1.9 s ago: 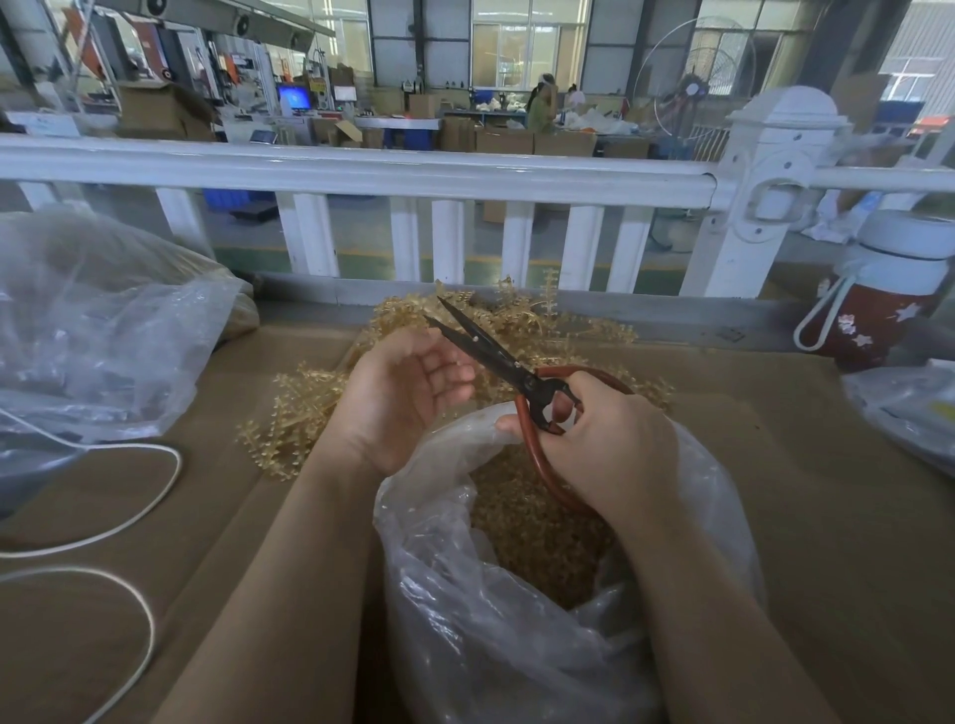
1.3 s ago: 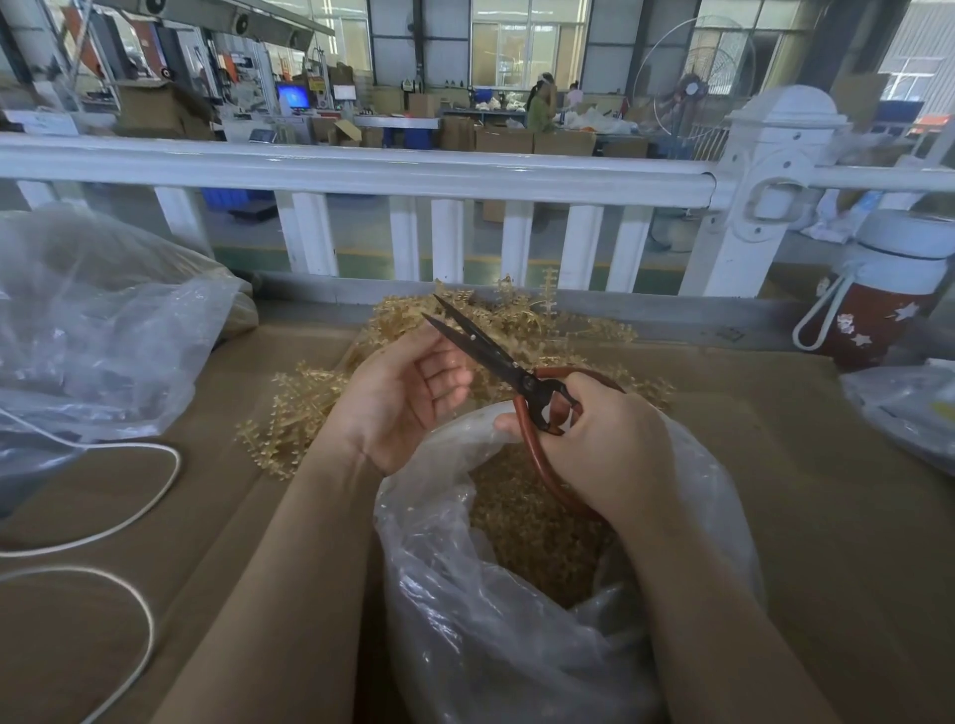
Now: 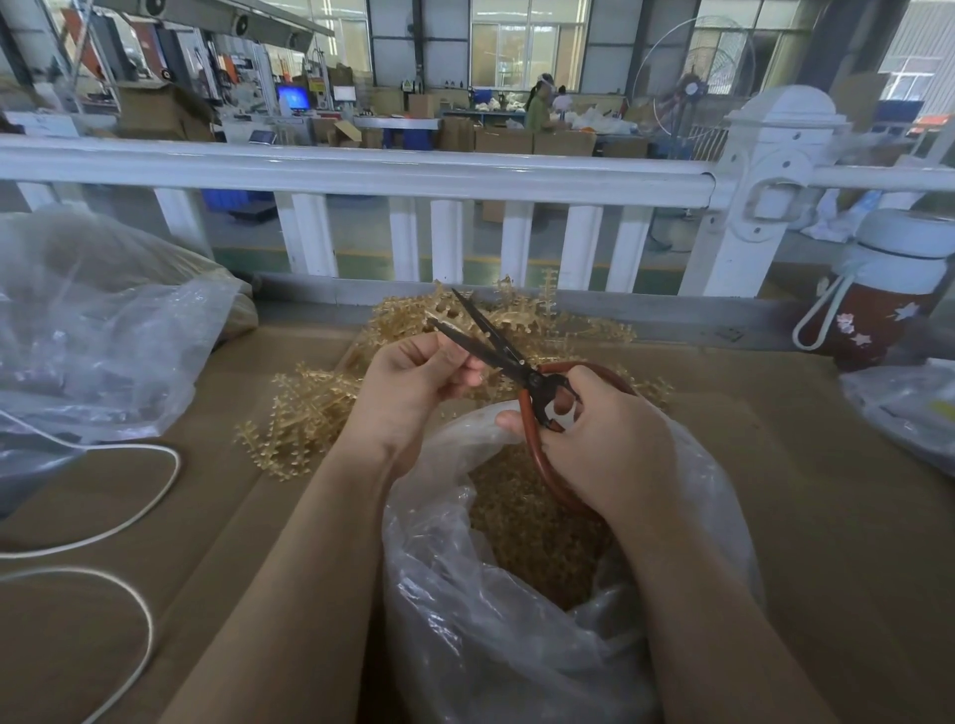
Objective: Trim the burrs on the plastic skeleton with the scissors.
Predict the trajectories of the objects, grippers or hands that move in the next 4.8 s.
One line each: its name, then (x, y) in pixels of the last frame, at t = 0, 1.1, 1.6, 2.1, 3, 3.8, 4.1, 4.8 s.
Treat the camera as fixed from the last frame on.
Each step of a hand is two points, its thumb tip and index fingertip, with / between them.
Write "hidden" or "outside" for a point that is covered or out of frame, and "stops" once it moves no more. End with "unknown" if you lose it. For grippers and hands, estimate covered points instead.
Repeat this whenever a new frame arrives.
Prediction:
left hand: (465, 341)/(484, 361) (466, 349)/(465, 344) (475, 369)/(484, 359) (478, 366)/(482, 359) (482, 373)/(492, 363) (459, 358)/(468, 356) stops

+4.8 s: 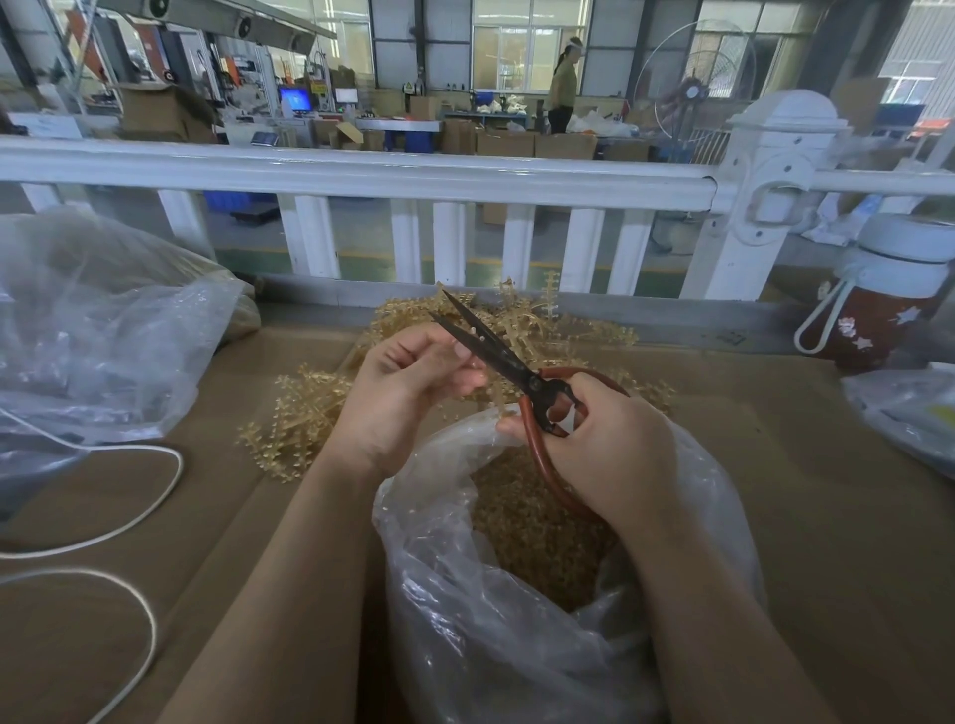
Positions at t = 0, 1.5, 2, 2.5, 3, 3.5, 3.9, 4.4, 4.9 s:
red-handled scissors: (536, 387) (534, 388) (536, 388) (534, 386) (561, 364) (581, 342) (578, 341) (586, 339) (578, 343)
golden plastic branch skeleton: (482, 361) (482, 365) (485, 369) (486, 370) (492, 370) (515, 377) (512, 380) (512, 389) (462, 316)
left hand: (467, 354)/(475, 352) (464, 351)/(475, 348) (471, 353)/(485, 345) (474, 354)/(486, 346) (454, 342)/(461, 335) (464, 372)/(470, 366) (483, 420)/(490, 409) (489, 399)/(510, 431) (486, 344)/(512, 339)
right hand: (499, 419)/(552, 424) (500, 419)/(559, 425) (499, 421)/(547, 420) (500, 418)/(546, 418) (519, 392)/(547, 409) (529, 393)/(555, 382) (528, 399)/(547, 379) (529, 391)/(555, 366) (538, 378)/(555, 373)

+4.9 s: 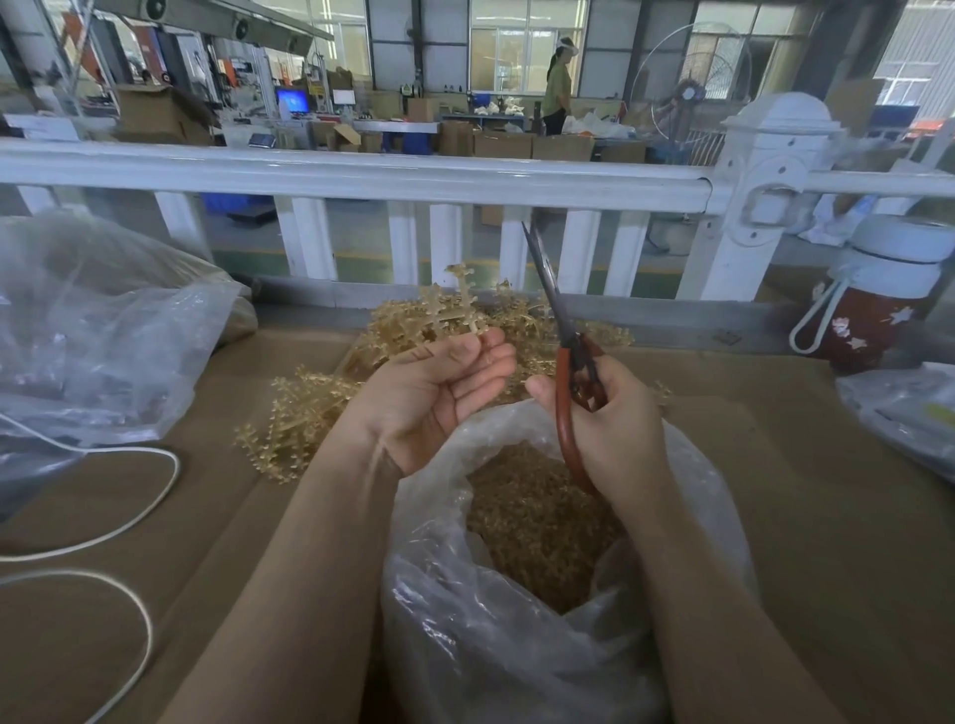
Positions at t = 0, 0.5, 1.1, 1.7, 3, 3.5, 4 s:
red-handled scissors: (571, 345) (554, 365) (535, 380) (534, 383) (566, 351) (566, 351) (573, 348)
golden plastic branch skeleton: (457, 318) (451, 328) (447, 328) (448, 328) (502, 348) (517, 366) (515, 381)
left hand: (480, 346)/(506, 341) (470, 339)/(484, 349) (483, 354)/(500, 349) (480, 355)/(495, 352) (530, 391)/(531, 383) (533, 387)/(501, 383) (518, 364)/(520, 379)
right hand: (531, 380)/(549, 374) (517, 397)/(545, 397) (494, 421)/(546, 402) (496, 423)/(546, 413) (531, 387)/(533, 390) stops

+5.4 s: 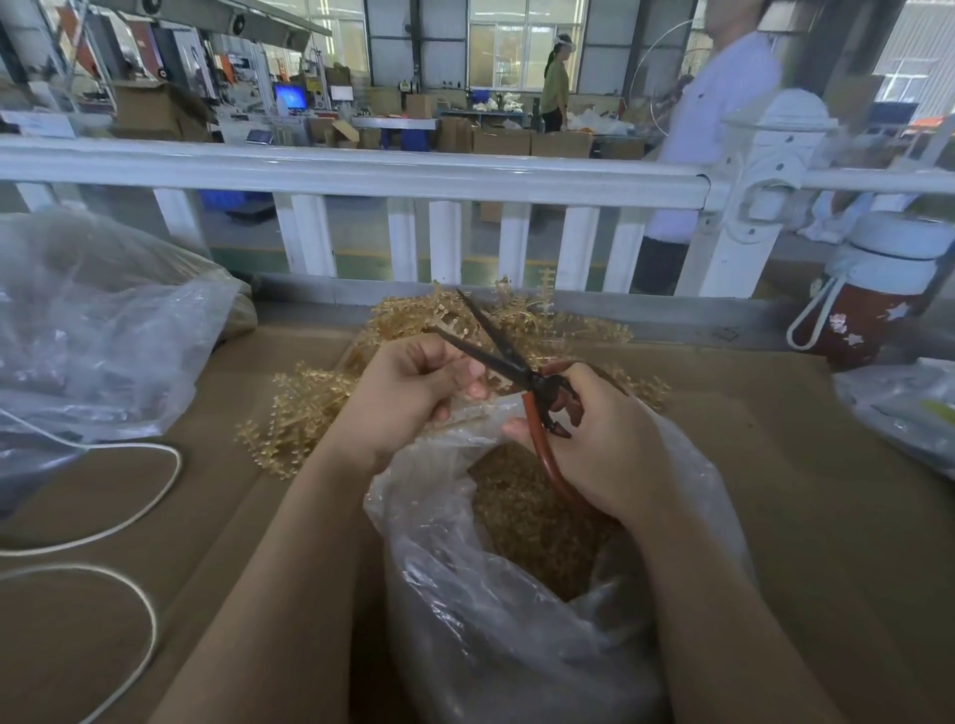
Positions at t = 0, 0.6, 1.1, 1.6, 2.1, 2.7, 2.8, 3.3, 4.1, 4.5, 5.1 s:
left hand: (478, 366)/(478, 378) (450, 371)/(473, 369) (465, 363)/(479, 361) (478, 365)/(486, 370) (482, 368)/(493, 366) (488, 382)/(498, 379) (487, 375)/(500, 373) (475, 360)/(484, 356) (478, 372)/(490, 369) (486, 377)/(500, 370) (474, 366)/(482, 366)

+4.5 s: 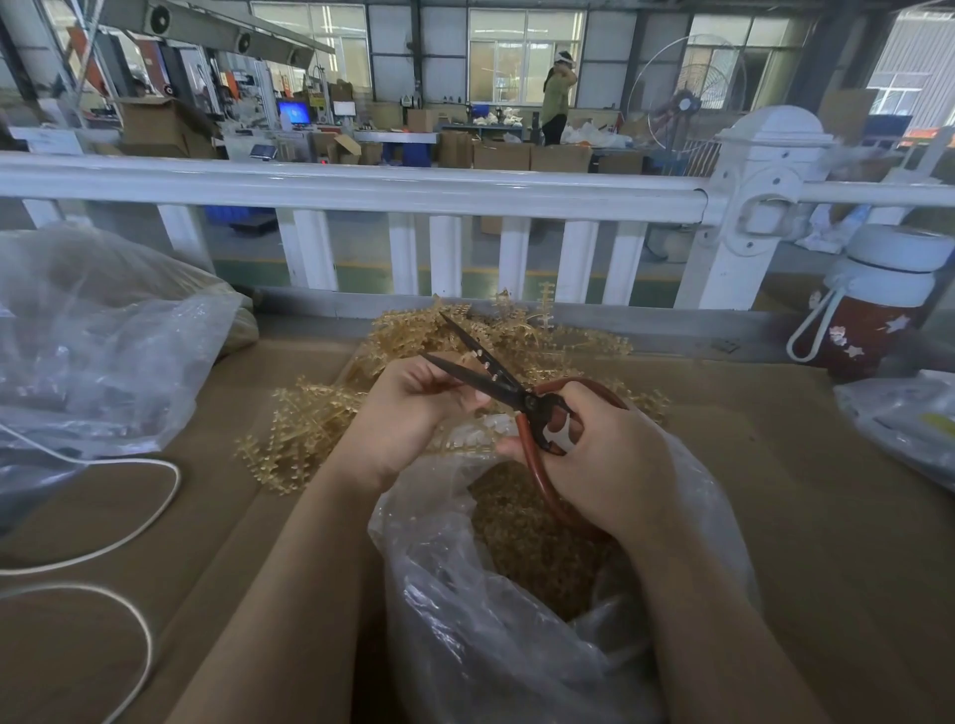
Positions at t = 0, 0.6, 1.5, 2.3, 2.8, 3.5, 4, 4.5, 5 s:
red-handled scissors: (530, 403) (531, 405) (544, 382) (528, 403) stops
golden plastic branch skeleton: (469, 418) (467, 414) (472, 429) (464, 428) (464, 428) (463, 434) stops
right hand: (498, 440)/(535, 417) (494, 439)/(530, 416) (516, 414)/(533, 412) (489, 444)/(529, 413) stops

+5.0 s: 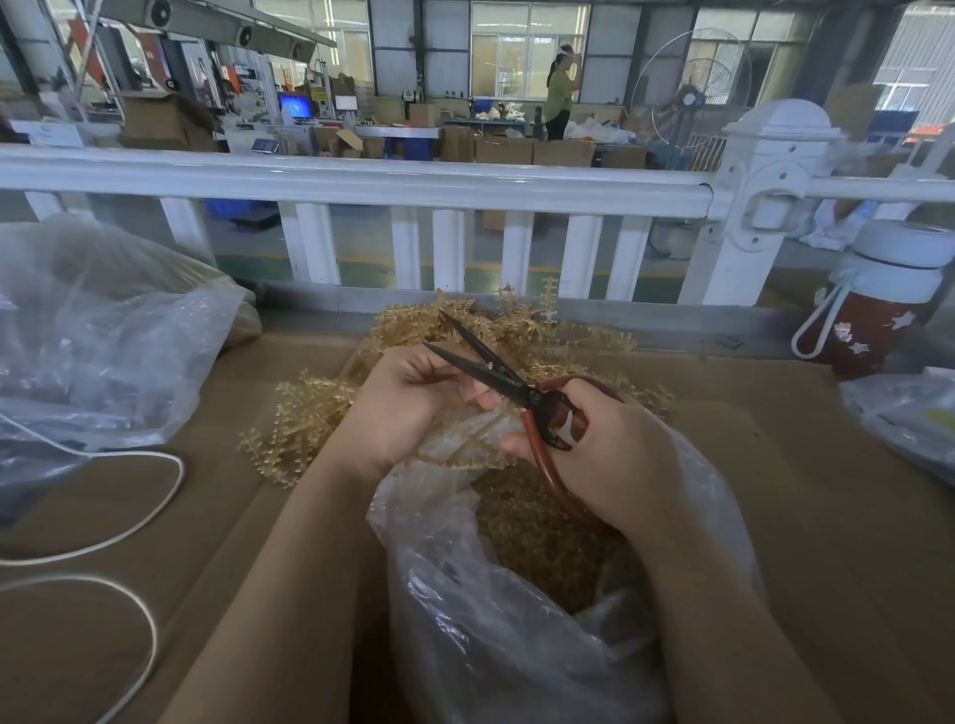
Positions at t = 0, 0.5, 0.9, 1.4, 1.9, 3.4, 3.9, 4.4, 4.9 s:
red-handled scissors: (534, 396) (533, 396) (546, 381) (611, 345) (610, 343) (538, 391) stops
golden plastic branch skeleton: (472, 430) (474, 430) (480, 431) (533, 382) (533, 379) (460, 337) (459, 333) (465, 337) (468, 341)
left hand: (481, 382)/(500, 385) (487, 383)/(506, 377) (490, 383)/(494, 399) (503, 363)/(472, 339) (537, 417)/(538, 408) (490, 365)/(494, 353) (491, 368)/(491, 359) (498, 372)/(498, 358) (498, 384)/(496, 373)
right hand: (502, 433)/(529, 403) (502, 436)/(528, 411) (510, 416)/(533, 418) (560, 375)/(560, 398) (564, 372)/(559, 394) (503, 423)/(545, 417) (503, 423)/(547, 419) (506, 424)/(549, 420) (508, 425)/(550, 412)

